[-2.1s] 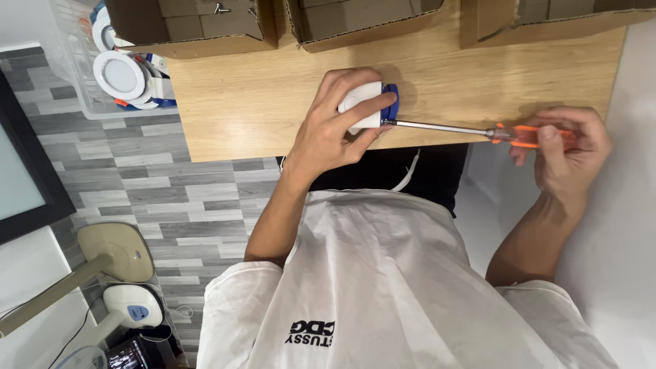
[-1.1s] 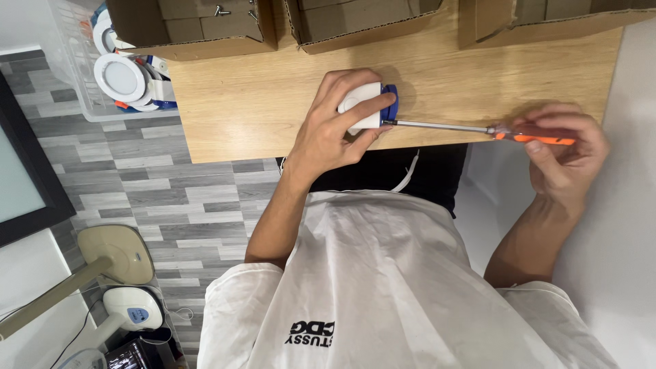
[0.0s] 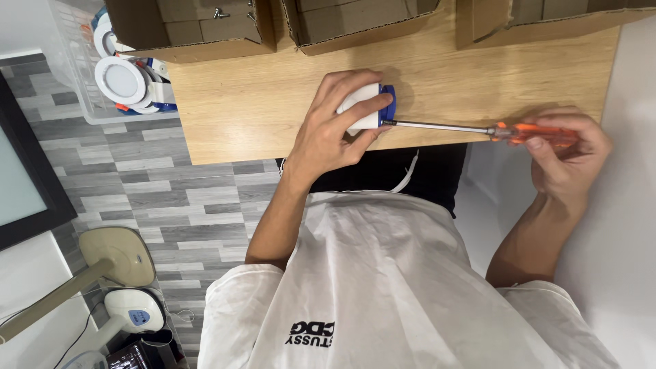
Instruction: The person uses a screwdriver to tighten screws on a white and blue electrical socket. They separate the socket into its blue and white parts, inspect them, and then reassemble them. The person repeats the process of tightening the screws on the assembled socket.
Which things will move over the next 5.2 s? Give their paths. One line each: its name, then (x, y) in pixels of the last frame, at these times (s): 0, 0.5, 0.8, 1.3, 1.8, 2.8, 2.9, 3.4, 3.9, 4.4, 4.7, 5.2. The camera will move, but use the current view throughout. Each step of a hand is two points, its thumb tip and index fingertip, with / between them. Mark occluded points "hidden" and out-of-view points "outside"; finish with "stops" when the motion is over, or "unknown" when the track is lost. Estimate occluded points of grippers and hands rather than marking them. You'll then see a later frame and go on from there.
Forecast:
right hand: (530, 138)/(542, 123) (531, 130)/(533, 119) (533, 140)/(539, 118) (526, 140)/(538, 127) (535, 126)/(530, 119) (525, 144)/(540, 133) (527, 147)/(534, 129) (528, 144)/(537, 132) (540, 126)/(525, 128) (521, 150)/(544, 137) (537, 125)/(524, 126) (526, 148)/(543, 135)

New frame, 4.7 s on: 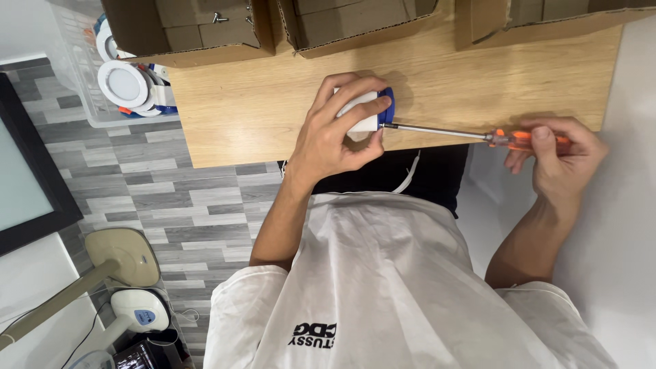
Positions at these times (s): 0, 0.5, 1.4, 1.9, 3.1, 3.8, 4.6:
orange-handled screwdriver: (493, 137) (497, 135) (499, 140) (510, 139) (527, 118) (517, 123) (503, 133)
small silver screw: (380, 126) (381, 125) (376, 123) (390, 123) hidden outside outside
left hand: (381, 124)/(386, 103) (388, 123)/(391, 102) (396, 120)/(399, 98) (394, 120)/(391, 124) (401, 136)/(376, 82) (400, 131)/(385, 106) (394, 135)/(389, 116)
right hand: (538, 125)/(525, 125) (526, 147)/(544, 134) (535, 152)/(544, 144) (554, 154)/(560, 144) (580, 146)/(588, 126) (592, 130)/(585, 122) (573, 137)/(566, 128)

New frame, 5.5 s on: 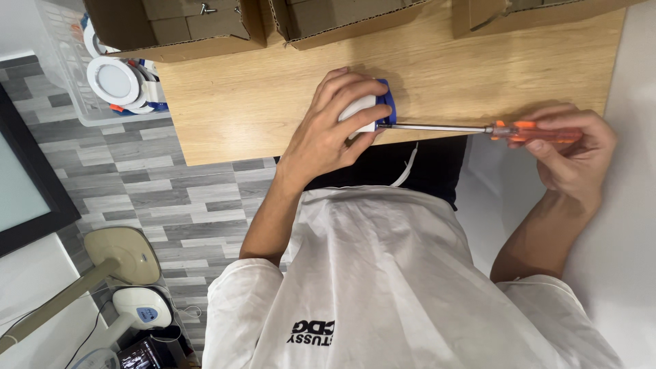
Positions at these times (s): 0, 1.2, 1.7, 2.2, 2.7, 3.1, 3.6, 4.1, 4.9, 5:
right hand: (532, 143)/(543, 126) (559, 112)/(530, 114) (528, 139)/(551, 126) (531, 123)/(533, 108) (543, 134)/(544, 108) (536, 128)/(542, 119) (541, 110)/(531, 112) (526, 137)/(542, 120) (528, 145)/(537, 138) (527, 147)/(537, 142)

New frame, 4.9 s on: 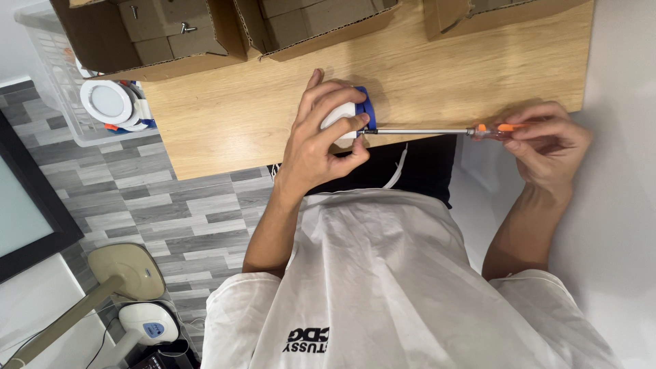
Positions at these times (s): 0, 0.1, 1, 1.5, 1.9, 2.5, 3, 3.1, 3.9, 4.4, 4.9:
orange-handled screwdriver: (474, 131) (474, 131) (495, 131) (491, 113) (485, 105) (448, 86) (444, 83) stops
blue socket with flip lid and black core: (365, 109) (366, 109) (362, 113) (362, 113) (362, 113) (364, 119) (345, 127) (343, 127) (350, 127) (346, 123) (351, 141)
white socket housing: (339, 121) (340, 121) (335, 115) (335, 115) (335, 115) (341, 118) (325, 134) (325, 134) (348, 132) (344, 131) hidden
small silver screw: (361, 132) (362, 131) (360, 126) (167, 14) (177, 21) stops
left hand: (361, 131)/(364, 124) (362, 130)/(365, 123) (361, 134)/(356, 128) (157, 22)/(149, 22) (335, 117)/(318, 89) (374, 137)/(369, 91) (374, 148)/(348, 100) (372, 149)/(346, 100) (371, 151)/(357, 106) (369, 151)/(358, 105) (354, 172)/(368, 116)
right hand: (508, 142)/(516, 134) (507, 144)/(516, 139) (528, 145)/(545, 143) (523, 130)/(541, 129) (514, 121)/(532, 123) (471, 102)/(475, 97) (466, 100)/(471, 97) (469, 101)/(476, 96) (352, 144)/(364, 92) (351, 143)/(365, 96) (390, 143)/(378, 101)

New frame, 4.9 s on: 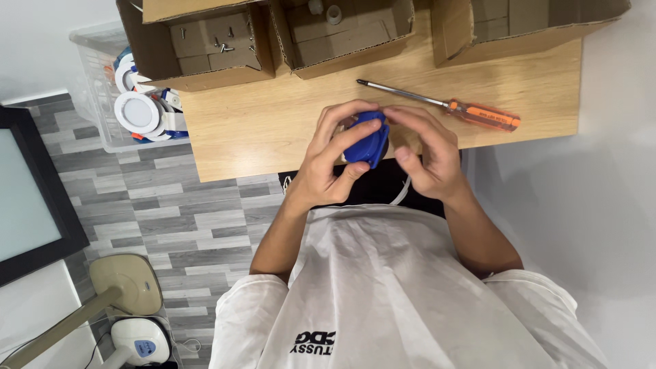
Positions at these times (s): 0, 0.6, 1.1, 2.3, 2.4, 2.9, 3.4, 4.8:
orange-handled screwdriver: (448, 105) (448, 105) (448, 105) (448, 105) (448, 105) (448, 105) (458, 124) (401, 168)
blue socket with flip lid and black core: (366, 140) (364, 142) (324, 127) (305, 139) (306, 139) (310, 137) (315, 135) (324, 142)
black rubber gasket: hidden (385, 147) (371, 149) (515, 10) (489, 18) stops
left hand: (367, 167)/(381, 120) (358, 169)/(378, 125) (304, 160)/(322, 112) (268, 135)/(309, 119) (269, 135)/(310, 119) (273, 133)/(315, 118) (284, 130)/(322, 113) (307, 131)/(343, 124)
right hand: (399, 148)/(390, 111) (388, 135)/(392, 128) (392, 148)/(397, 142) (575, 10)/(584, 6) (571, 21)/(581, 16) (419, 110)/(418, 98) (449, 120)/(439, 115) (389, 167)/(376, 162)

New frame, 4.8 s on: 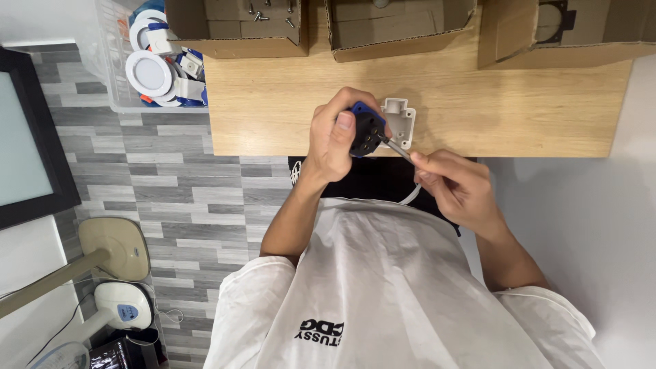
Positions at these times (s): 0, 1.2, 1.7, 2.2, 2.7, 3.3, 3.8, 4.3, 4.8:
orange-handled screwdriver: (425, 167) (431, 161) (405, 193) (406, 185) (411, 178) (398, 190) (425, 192) (505, 117) (506, 111)
blue socket with flip lid and black core: (364, 129) (372, 122) (372, 129) (360, 126) (367, 127) (352, 135) (288, 139) (235, 178) (263, 217)
left hand: (350, 115)/(385, 113) (357, 99)/(392, 108) (355, 98)/(397, 118) (337, 98)/(380, 113) (349, 104)/(390, 114) (337, 118)/(371, 123) (249, 125)/(283, 107) (277, 211)/(187, 129) (312, 220)/(230, 201)
right hand: (420, 164)/(409, 157) (432, 157)/(418, 144) (412, 188)/(394, 177) (401, 185)/(390, 166) (404, 176)/(393, 159) (393, 185)/(377, 170) (416, 190)/(405, 174) (494, 104)/(478, 101) (475, 102)/(467, 101)

